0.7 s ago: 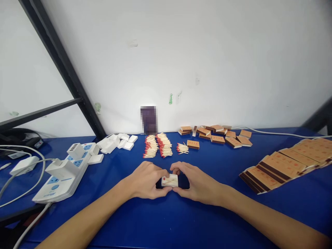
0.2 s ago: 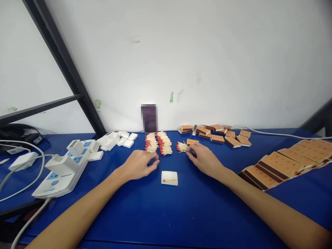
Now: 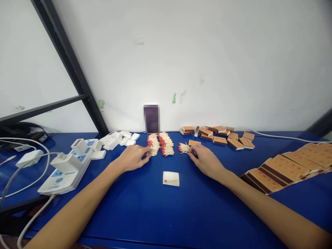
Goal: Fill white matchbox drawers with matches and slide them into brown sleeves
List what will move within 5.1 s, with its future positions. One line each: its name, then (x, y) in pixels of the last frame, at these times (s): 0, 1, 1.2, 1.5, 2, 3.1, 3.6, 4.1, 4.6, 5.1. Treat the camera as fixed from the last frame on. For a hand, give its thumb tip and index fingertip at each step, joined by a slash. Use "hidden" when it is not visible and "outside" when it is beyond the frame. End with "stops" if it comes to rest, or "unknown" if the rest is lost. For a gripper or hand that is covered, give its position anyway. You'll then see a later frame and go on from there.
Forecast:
red-tipped match: hidden (154, 159) (154, 159) (155, 158) (158, 159) (171, 164) hidden hidden hidden hidden
red-tipped match: (151, 155) (167, 175) (171, 181) (170, 181) hidden hidden hidden hidden hidden hidden
red-tipped match: hidden hidden hidden (182, 154) (170, 173) (173, 178) hidden hidden hidden hidden
red-tipped match: hidden hidden hidden hidden hidden hidden (169, 158) (169, 159) (173, 176) hidden
left hand: (149, 156)/(149, 157) (162, 167)/(161, 168) (169, 179)/(169, 181) (157, 161)/(154, 162) (155, 160)/(154, 163) (166, 167)/(165, 167) (166, 156)/(167, 155) (166, 157)/(165, 159) (170, 171)/(169, 174) (170, 186)/(169, 175)
right hand: (191, 152)/(191, 156) (189, 158)/(184, 155) (189, 156)/(185, 156) (187, 155)/(186, 156) (177, 170)/(176, 174) (184, 159)/(181, 162) (178, 177)/(173, 171) (178, 187)/(179, 177) (184, 170)/(181, 170) (180, 174)/(178, 171)

